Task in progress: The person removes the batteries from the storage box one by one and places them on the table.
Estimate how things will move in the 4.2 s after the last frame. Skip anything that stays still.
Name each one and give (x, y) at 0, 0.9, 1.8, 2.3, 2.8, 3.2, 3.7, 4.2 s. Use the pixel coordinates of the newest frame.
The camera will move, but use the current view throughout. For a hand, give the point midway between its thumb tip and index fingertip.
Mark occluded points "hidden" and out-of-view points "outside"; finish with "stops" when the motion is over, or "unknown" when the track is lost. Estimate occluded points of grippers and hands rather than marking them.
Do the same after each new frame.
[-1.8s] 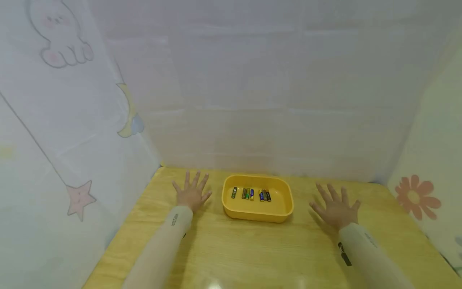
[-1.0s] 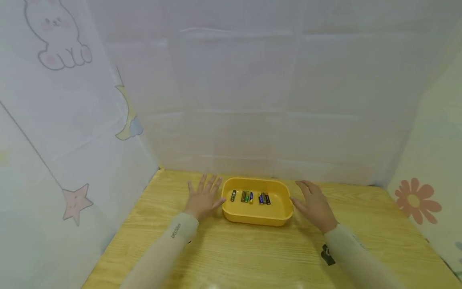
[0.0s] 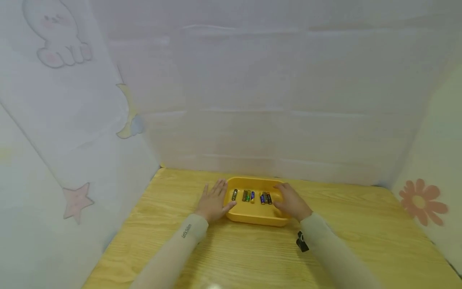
right hand: (279, 195) (275, 198) (274, 199) (274, 199) (273, 199) stops

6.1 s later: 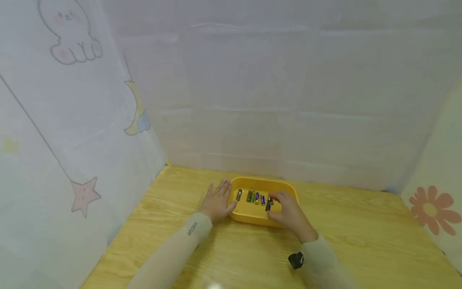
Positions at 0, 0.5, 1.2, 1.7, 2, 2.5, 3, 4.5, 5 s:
black battery with copper top: (269, 205) (261, 208) (250, 214) (242, 221) (237, 225) (232, 230) stops
right hand: (273, 205) (265, 209) (255, 217) (246, 222) (242, 226) (236, 232) (234, 234) stops

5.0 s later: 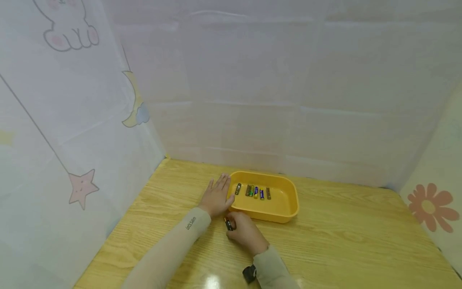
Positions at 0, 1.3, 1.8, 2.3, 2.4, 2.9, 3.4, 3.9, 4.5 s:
right hand: (231, 228) (228, 230) (229, 228) (230, 229) (230, 228) (236, 223) (251, 209) (260, 198) (268, 194)

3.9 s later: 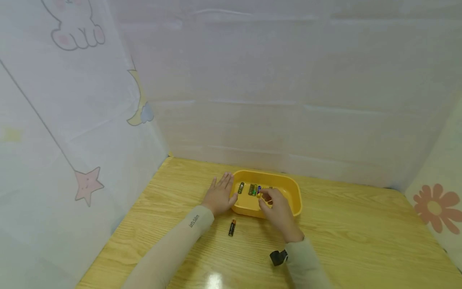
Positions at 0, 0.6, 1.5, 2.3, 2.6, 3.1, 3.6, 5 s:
right hand: (264, 198) (271, 193) (275, 191) (276, 193) (276, 194) (276, 195) (276, 196) (270, 193)

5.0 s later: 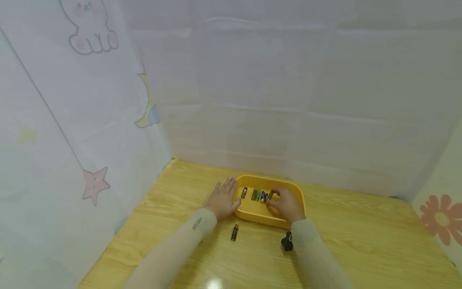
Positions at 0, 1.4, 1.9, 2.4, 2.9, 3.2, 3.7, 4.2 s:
slim gold battery: (269, 197) (267, 203) (263, 208) (259, 215) (252, 222) (248, 225) (247, 228) (247, 230)
right hand: (273, 198) (271, 206) (267, 211) (264, 218) (256, 224) (253, 227) (252, 230) (251, 231)

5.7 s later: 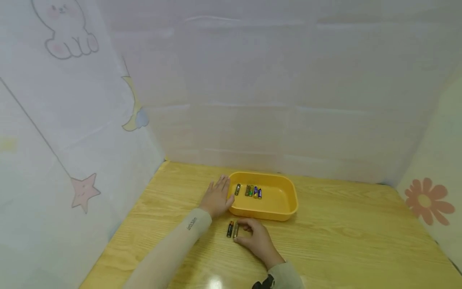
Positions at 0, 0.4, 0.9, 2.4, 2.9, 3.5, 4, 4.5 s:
right hand: (239, 232) (239, 231) (240, 231) (263, 207) (269, 188) (265, 179) (263, 187) (264, 192)

